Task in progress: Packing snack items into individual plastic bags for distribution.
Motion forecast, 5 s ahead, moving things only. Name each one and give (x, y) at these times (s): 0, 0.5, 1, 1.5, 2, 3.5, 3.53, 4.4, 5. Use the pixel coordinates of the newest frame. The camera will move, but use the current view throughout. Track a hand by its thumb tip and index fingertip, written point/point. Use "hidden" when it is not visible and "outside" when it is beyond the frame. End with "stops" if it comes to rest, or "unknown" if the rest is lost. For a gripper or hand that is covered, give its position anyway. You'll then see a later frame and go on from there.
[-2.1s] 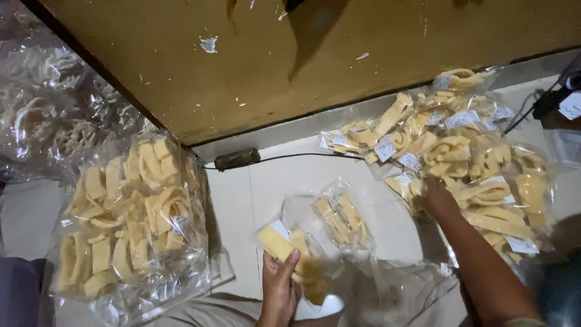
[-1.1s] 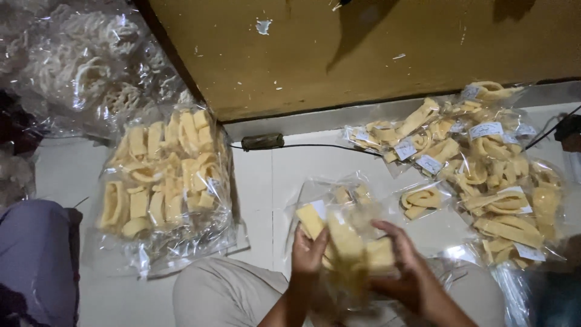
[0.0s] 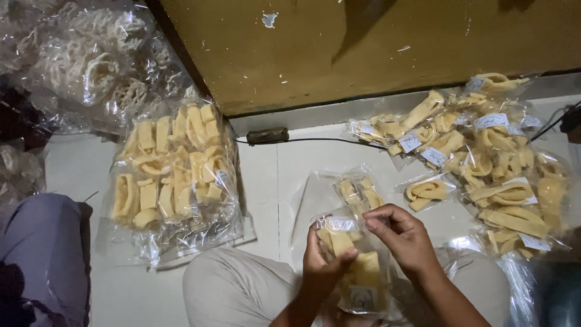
large clear plastic bag: (331, 209) (331, 209) (331, 209) (331, 209) (331, 209) (330, 210) (330, 209) (327, 193) (326, 194)
small packet of yellow crackers: (338, 242) (323, 236) (316, 230) (305, 221) (318, 223) (355, 171) (355, 169) (340, 274) (363, 231)
small packet of yellow crackers: (361, 272) (360, 259) (372, 203) (360, 236) (361, 236) (364, 160) (365, 156) (354, 277) (370, 225)
left hand: (352, 253)/(334, 220) (338, 252)/(325, 215) (333, 253)/(301, 216) (327, 241)/(293, 203) (344, 268)/(318, 207) (292, 188)/(285, 178) (292, 186)/(281, 175) (345, 221)/(350, 208) (331, 205)/(337, 188)
right hand: (370, 225)/(365, 220) (381, 207)/(374, 208) (417, 219)/(425, 207) (428, 252)/(444, 224) (370, 251)/(366, 227) (366, 151)/(380, 159) (369, 147)/(379, 155) (358, 310)/(339, 260) (372, 253)/(376, 205)

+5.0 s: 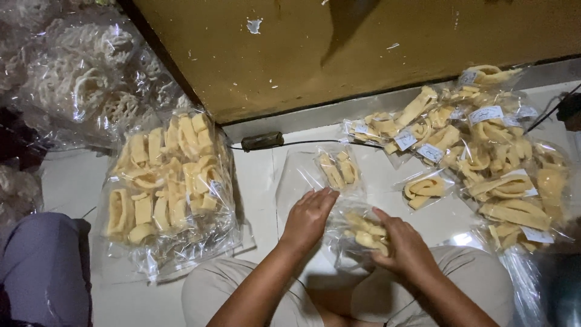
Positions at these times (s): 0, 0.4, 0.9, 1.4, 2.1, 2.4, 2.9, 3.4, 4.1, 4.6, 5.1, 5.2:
large clear plastic bag: (322, 200) (323, 198) (326, 200) (327, 202) (327, 200) (324, 196) (328, 195) (327, 194) (338, 204) (341, 202) (337, 211) (337, 213)
small packet of yellow crackers: (362, 236) (363, 237) (386, 218) (375, 224) (339, 215) (325, 212) (321, 218) (317, 213) (320, 196) (323, 188) (322, 199) (322, 199)
small packet of yellow crackers: (369, 229) (371, 230) (392, 211) (380, 218) (354, 213) (343, 211) (327, 208) (322, 205) (329, 192) (332, 181) (335, 188) (335, 189)
left hand: (327, 211)/(333, 193) (337, 215)/(338, 208) (331, 205)/(334, 196) (355, 211)/(353, 191) (388, 215)/(387, 207) (403, 226)/(403, 226) (359, 247)/(363, 233) (364, 234)/(368, 232) (347, 220)/(321, 197) (344, 242)/(348, 244) (307, 219)/(313, 238) (316, 232)/(319, 239)
right hand: (372, 258)/(374, 209) (378, 250)/(379, 210) (387, 240)/(407, 196) (379, 245)/(393, 199) (357, 230)/(362, 217) (325, 220)/(343, 188) (323, 215)/(337, 191) (319, 211)/(334, 190) (318, 204)/(337, 185) (322, 197)/(336, 182) (336, 212)/(340, 199) (339, 210)/(339, 202)

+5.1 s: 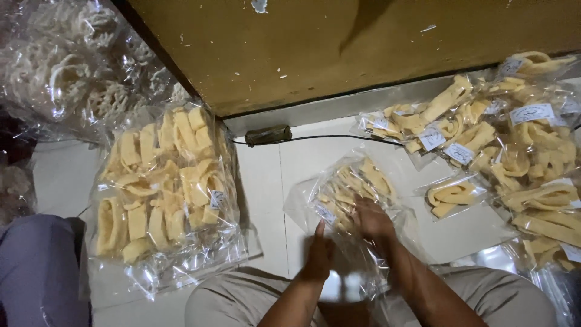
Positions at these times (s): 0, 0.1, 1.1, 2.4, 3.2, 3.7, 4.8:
left hand: (319, 224)/(326, 246) (329, 238)/(332, 245) (337, 240)/(334, 220) (334, 236)/(333, 226) (322, 224)/(320, 216) (327, 239)/(316, 221) (328, 229)/(316, 229)
right hand: (351, 217)/(355, 201) (354, 214)/(354, 204) (358, 203)/(359, 202) (370, 200)/(374, 194) (382, 201)/(382, 184) (385, 202)/(387, 184) (381, 196)/(380, 180)

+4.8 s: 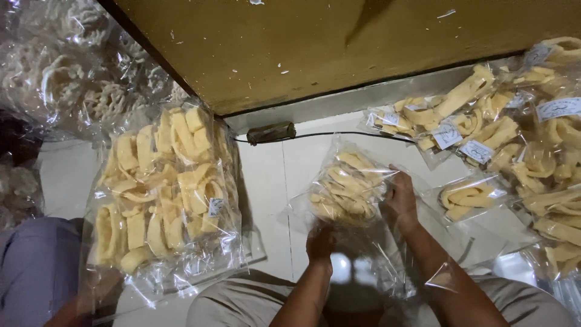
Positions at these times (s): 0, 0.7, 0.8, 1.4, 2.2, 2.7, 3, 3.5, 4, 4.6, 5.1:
small packet of yellow crackers: (336, 201) (332, 193) (328, 190) stops
small packet of yellow crackers: (349, 184) (346, 179) (345, 175) (349, 172) (350, 171) (347, 174) stops
small packet of curled yellow crackers: (468, 198) (468, 198) (468, 198) (468, 198) (468, 198) (468, 198) (468, 198) (468, 198) (468, 198) (468, 194) (450, 247)
left hand: (334, 224)/(322, 223) (334, 221)/(324, 214) (338, 225)/(326, 216) (322, 224)/(319, 219) (316, 219)/(319, 219) (307, 215)/(310, 212) (303, 217)/(307, 212) (298, 210)/(306, 206) (293, 215)/(270, 219) (317, 241)/(315, 226) outside/(405, 221)
right hand: (390, 190)/(388, 174) (343, 219)/(332, 199) (339, 216)/(325, 202) (345, 217)/(332, 202) (328, 205)/(318, 192) (365, 231)/(348, 217) (480, 292)/(463, 248) (396, 321)/(391, 308) (551, 216)/(524, 222) (477, 198)/(470, 184) (454, 278)/(474, 224)

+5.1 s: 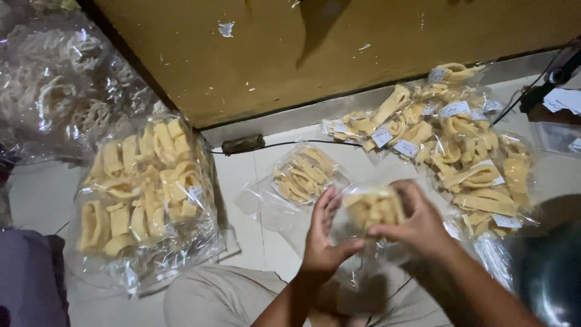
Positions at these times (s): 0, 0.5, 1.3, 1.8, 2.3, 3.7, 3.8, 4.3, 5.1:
small packet of curled yellow crackers: (372, 211) (315, 235) (298, 236) (301, 234) (291, 228) (425, 255) (424, 256) (399, 280) (400, 244)
small packet of yellow crackers: (360, 124) (360, 124) (358, 125) (341, 154) (308, 250) (433, 244) (431, 245) (406, 274) (411, 256)
left hand: (364, 245)/(333, 186) (307, 235)/(301, 206) (294, 236)/(300, 227) (304, 247)/(297, 226) (287, 243)/(296, 231) (369, 280)/(371, 267) (367, 276)/(372, 264) (340, 257)/(346, 257) (338, 245)/(341, 229)
right hand: (376, 232)/(387, 192) (322, 254)/(320, 237) (364, 151)/(364, 138) (378, 183)/(384, 160) (326, 325)/(318, 308) (452, 280)/(450, 219) (449, 280)/(444, 218) (430, 286)/(394, 245) (409, 274)/(425, 211)

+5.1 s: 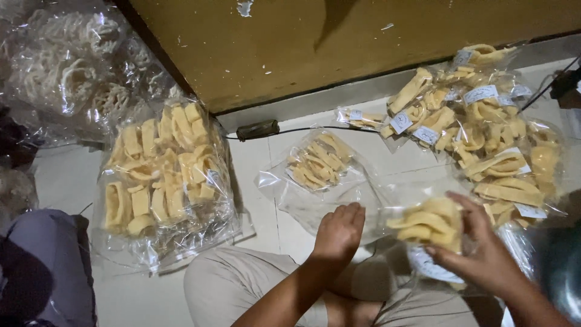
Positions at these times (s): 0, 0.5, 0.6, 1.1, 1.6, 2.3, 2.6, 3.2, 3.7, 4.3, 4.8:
large clear plastic bag: (327, 191) (323, 190) (323, 190) (327, 190) (329, 193) (324, 193) (327, 196) (331, 199) stops
small packet of curled yellow crackers: (422, 227) (391, 237) (389, 230) (364, 216) (344, 204) (297, 181) (298, 174) (298, 169) (296, 173) (298, 178) (298, 178)
small packet of yellow crackers: (436, 238) (404, 260) (401, 251) (374, 222) (353, 199) (302, 197) (306, 195) (297, 196) (295, 196) (299, 199) (287, 193)
left hand: (358, 227)/(361, 211) (348, 221)/(356, 189) (349, 221)/(357, 188) (356, 223)/(366, 189) (353, 238)/(363, 213) (376, 253)/(383, 235) (326, 224)/(313, 214) (296, 199)/(284, 207) (292, 201)/(282, 208) (295, 202)/(281, 214) (303, 205)/(286, 212)
right hand: (432, 256)/(450, 194) (403, 256)/(404, 216) (402, 249)/(405, 210) (354, 235)/(367, 212) (356, 199)/(364, 184) (309, 210)/(314, 175) (308, 207)/(318, 172) (299, 204)/(311, 173) (302, 193)/(306, 183) (313, 233)/(327, 220) (309, 214)/(309, 203)

